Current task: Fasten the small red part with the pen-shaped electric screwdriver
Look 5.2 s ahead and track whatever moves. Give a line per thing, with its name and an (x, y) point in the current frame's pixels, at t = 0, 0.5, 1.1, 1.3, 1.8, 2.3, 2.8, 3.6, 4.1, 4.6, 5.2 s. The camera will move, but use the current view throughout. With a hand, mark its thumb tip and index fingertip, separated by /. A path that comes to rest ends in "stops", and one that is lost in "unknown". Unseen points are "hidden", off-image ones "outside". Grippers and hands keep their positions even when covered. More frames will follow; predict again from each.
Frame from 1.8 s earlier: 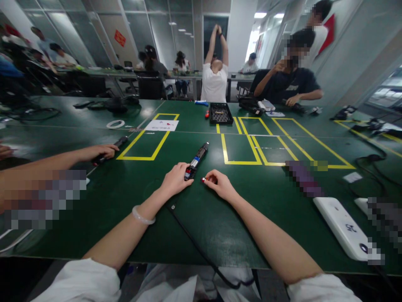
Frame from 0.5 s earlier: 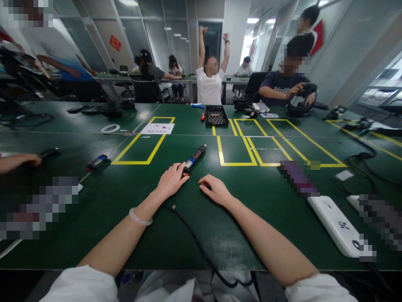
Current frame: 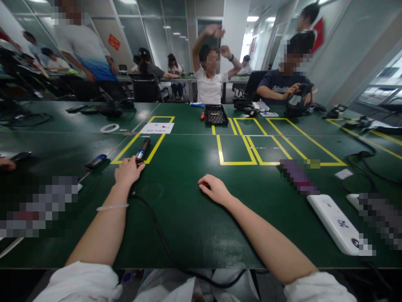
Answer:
black pen-shaped electric screwdriver: (142, 153) (138, 152) (136, 155) (136, 155) (136, 155) (136, 155) (136, 155) (175, 159) (202, 170) (203, 170) (198, 164)
small red part: hidden hidden (197, 184) (196, 184) (198, 183) (198, 181) (197, 184) (197, 184) (191, 183) (191, 184) (187, 176)
left hand: (145, 163)/(138, 159) (140, 164)/(136, 162) (195, 184)/(198, 179) (197, 187)/(199, 181) (199, 187)/(200, 180) (195, 180)/(196, 180) (142, 164)/(132, 160) (175, 176)/(172, 164) (194, 190)/(198, 174) (196, 190)/(198, 174) (191, 181)/(190, 170)

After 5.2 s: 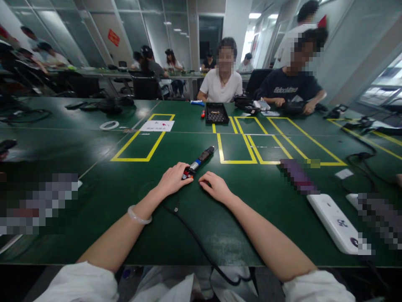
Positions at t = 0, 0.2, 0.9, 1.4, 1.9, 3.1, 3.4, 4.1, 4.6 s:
black pen-shaped electric screwdriver: (199, 162) (179, 155) (143, 152) (143, 151) (143, 151) (143, 151) (156, 154) (185, 159) (204, 167)
small red part: (187, 174) (170, 166) (137, 162) (155, 160) (195, 182) stops
left hand: (192, 179)/(190, 169) (176, 170)/(172, 161) (143, 165)/(138, 160) (161, 161)/(162, 159) (196, 184)/(201, 175) (162, 162)/(157, 153) unknown

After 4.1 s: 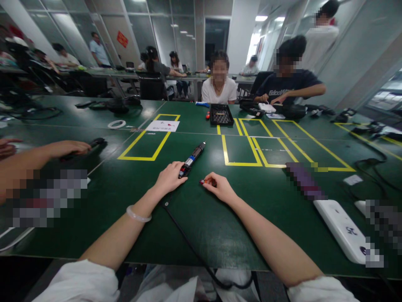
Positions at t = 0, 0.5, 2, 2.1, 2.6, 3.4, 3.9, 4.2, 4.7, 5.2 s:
black pen-shaped electric screwdriver: (192, 159) (211, 169) (146, 150) (147, 150) (148, 148) (147, 151) (147, 151) (147, 151) (145, 151) (156, 153)
left hand: (186, 178)/(185, 164) (203, 190)/(206, 173) (149, 161)/(141, 156) (149, 162)/(141, 155) (155, 158)/(153, 157) (205, 185)/(205, 181) (206, 184)/(206, 181) (204, 181)/(204, 182) (149, 163)/(138, 159) (163, 166)/(153, 160)

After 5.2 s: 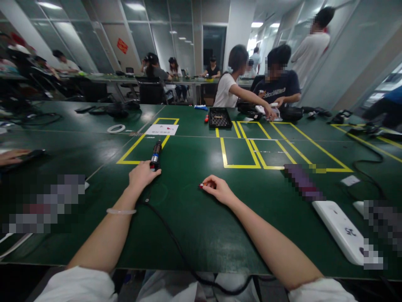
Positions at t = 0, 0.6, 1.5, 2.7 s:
black pen-shaped electric screwdriver: (155, 157) (201, 169) (207, 170) (153, 154)
left hand: (162, 170)/(152, 164) (197, 188)/(195, 174) (200, 187)/(200, 173) (152, 166)/(149, 163)

